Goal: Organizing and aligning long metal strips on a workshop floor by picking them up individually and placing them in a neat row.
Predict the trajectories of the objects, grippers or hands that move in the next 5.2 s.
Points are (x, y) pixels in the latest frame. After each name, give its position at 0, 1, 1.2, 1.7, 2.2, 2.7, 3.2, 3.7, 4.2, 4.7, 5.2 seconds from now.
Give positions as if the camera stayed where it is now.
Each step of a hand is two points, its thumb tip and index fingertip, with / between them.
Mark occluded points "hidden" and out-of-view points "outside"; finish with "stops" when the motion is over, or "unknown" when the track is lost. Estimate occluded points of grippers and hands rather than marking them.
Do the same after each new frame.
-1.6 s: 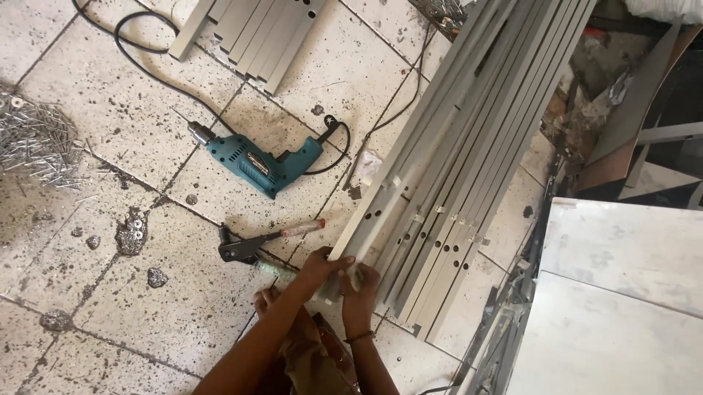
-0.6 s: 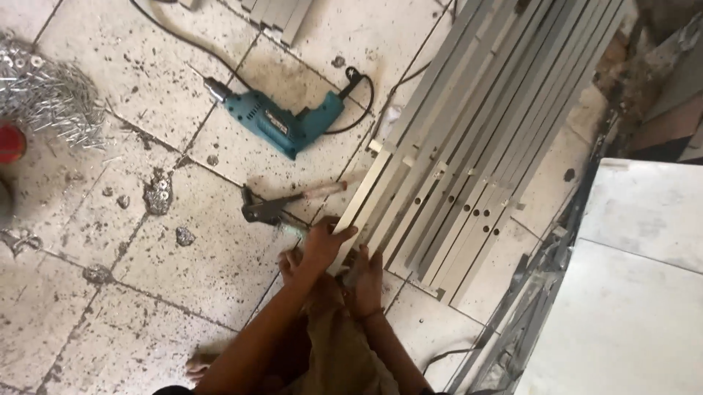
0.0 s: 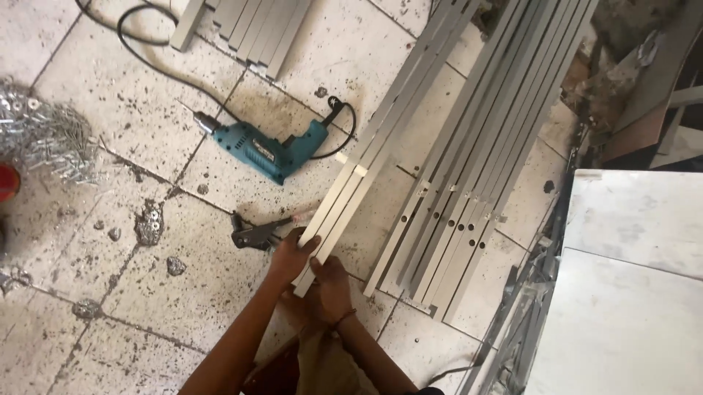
bunch of long aluminium strips: (395, 115) outside outside outside outside outside stops
bunch of long aluminium strips: hidden hidden hidden hidden hidden (416, 102) (433, 120) (420, 123) (423, 100) (416, 55) outside
left hand: (323, 234)/(307, 229) (284, 199)/(269, 165) (304, 201)/(288, 168) (322, 143)/(305, 124) (209, 134)/(203, 132) (246, 213)/(249, 210) (336, 267)/(338, 248) (323, 270)/(324, 255) (324, 276)/(328, 271) (329, 270)/(319, 244) (267, 242)/(255, 218)
right hand: (318, 255)/(323, 266) (300, 209)/(287, 201) (298, 194)/(298, 208) (299, 187)/(293, 170) (266, 20)/(298, 22) (330, 125)/(360, 110) (355, 241)/(382, 241) (375, 258)/(361, 250) (344, 255)/(364, 242) (317, 230)/(339, 225) (355, 69)/(349, 69)

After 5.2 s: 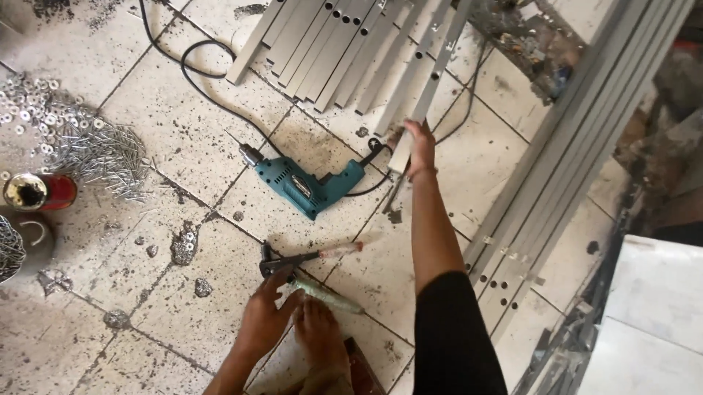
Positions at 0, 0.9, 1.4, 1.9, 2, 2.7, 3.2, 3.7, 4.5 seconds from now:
bunch of long aluminium strips: (453, 38) (429, 91) stops
bunch of long aluminium strips: (555, 137) (555, 137) (500, 203) (504, 182) (499, 179) (459, 209) (481, 189) (470, 169) (457, 10)
left hand: (302, 295)/(292, 267) (358, 293)/(351, 273) (405, 316)/(402, 285) (390, 313)/(392, 298) (391, 315)/(388, 298) (371, 301)/(365, 288) (373, 312)/(360, 292) (362, 306)/(355, 284) (393, 192)/(396, 159)
right hand: (406, 126)/(400, 125) (403, 294)/(444, 291) (414, 305)/(454, 303) (405, 308)/(427, 306) (400, 307)/(423, 307) (391, 296)/(400, 298) (395, 300)/(399, 294) (380, 292)/(396, 285) (411, 116)/(449, 110)

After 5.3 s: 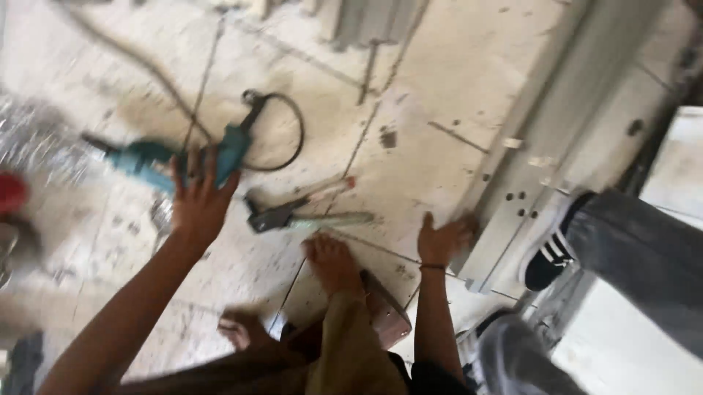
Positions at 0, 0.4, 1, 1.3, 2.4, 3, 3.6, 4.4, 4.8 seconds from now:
teal electric drill: (176, 167) (166, 178) stops
bunch of long aluminium strips: (522, 104) (501, 91) (476, 83) (484, 67) (520, 43) (508, 49) (478, 60) (475, 43) outside
bunch of long aluminium strips: (566, 104) (566, 104) (598, 82) (606, 71) (667, 69) stops
left hand: (226, 187)/(239, 175) (394, 239)/(383, 212) (387, 215)/(382, 208) (383, 216)/(385, 214) (405, 237)/(389, 215) (399, 240)/(381, 214) (393, 231)/(382, 211) (385, 236)/(358, 198) (394, 218)/(370, 192)
right hand: (423, 212)/(462, 213) (398, 236)/(419, 226) (462, 270)/(503, 263) (440, 263)/(490, 262) (404, 266)/(433, 253) (413, 263)/(439, 250) (407, 246)/(432, 230) (358, 249)/(395, 216) (358, 243)/(401, 215)

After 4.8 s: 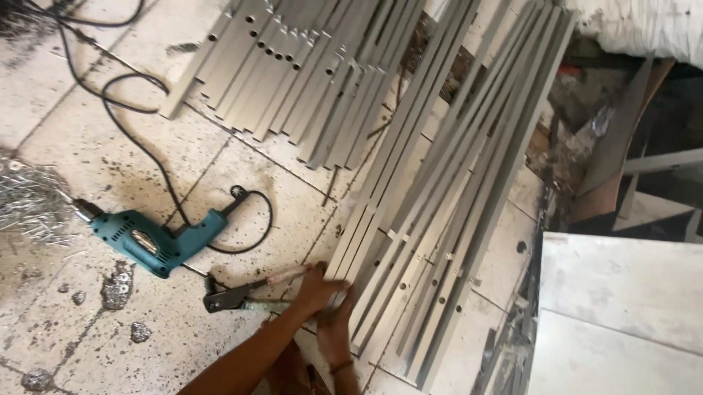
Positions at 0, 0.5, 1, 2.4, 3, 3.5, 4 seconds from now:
bunch of long aluminium strips: (406, 126) (420, 7) (393, 136) stops
bunch of long aluminium strips: (456, 159) (456, 159) (456, 159) (425, 189) (409, 188) (418, 184) (432, 166)
left hand: (349, 282)/(330, 265) (325, 240)/(313, 218) (310, 305)/(311, 293) (345, 275)/(340, 279) (347, 292)/(331, 278) (363, 307)/(344, 285) (366, 313)/(354, 295)
right hand: (318, 302)/(354, 284) (356, 170)/(400, 160) (362, 221)/(401, 209) (349, 310)/(355, 314) (344, 310)/(364, 321) (345, 325)/(349, 312) (372, 315)/(363, 320)

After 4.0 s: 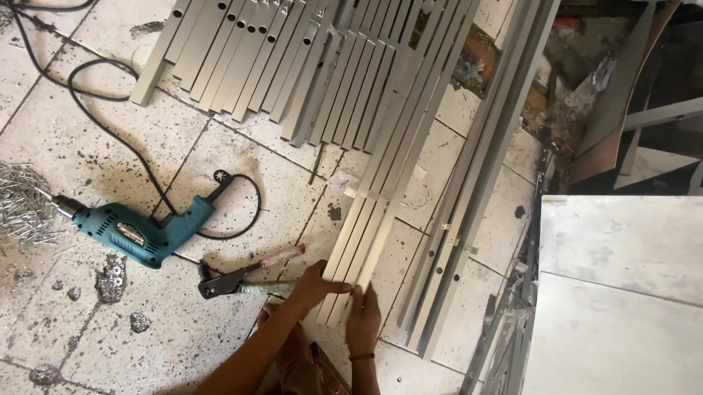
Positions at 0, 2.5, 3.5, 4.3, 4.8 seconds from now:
bunch of long aluminium strips: (404, 132) (455, 79) stops
bunch of long aluminium strips: (489, 148) (485, 133) (470, 155) (422, 206) (456, 163)
left hand: (352, 288)/(342, 272) (368, 337)/(360, 313) (391, 282)/(364, 267) (374, 274)/(352, 258) (367, 272)/(336, 258)
right hand: (361, 290)/(353, 295) (396, 289)/(446, 290) (382, 300)/(406, 281) (379, 284)/(394, 284) (381, 281)/(385, 289)

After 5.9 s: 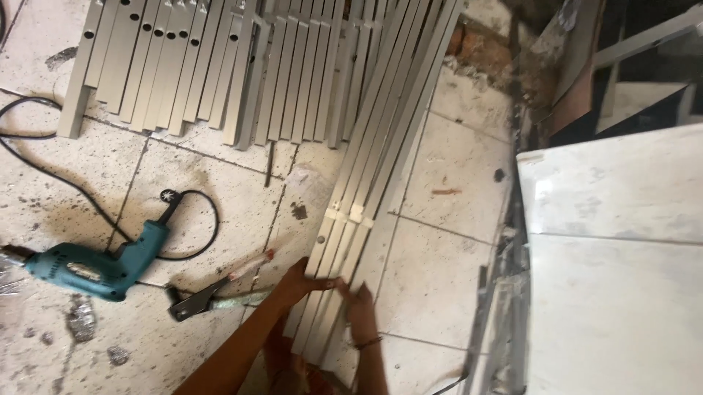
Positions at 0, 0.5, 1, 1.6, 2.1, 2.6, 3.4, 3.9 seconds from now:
bunch of long aluminium strips: (379, 137) (369, 176) (375, 139) (370, 130) (381, 134) (384, 138) (395, 131) (396, 121)
left hand: (340, 280)/(323, 257) (335, 276)/(308, 258) (306, 259)/(308, 257) (316, 269)/(311, 260) (337, 290)/(322, 267) (334, 294)/(330, 269) (341, 299)/(357, 288) (352, 294)/(334, 271)
right hand: (341, 287)/(356, 271) (345, 285)/(346, 284) (342, 291)/(360, 271) (332, 286)/(344, 279) (343, 289)/(361, 295) (355, 294)/(354, 282) (350, 300)/(363, 312) (363, 295)/(399, 288)

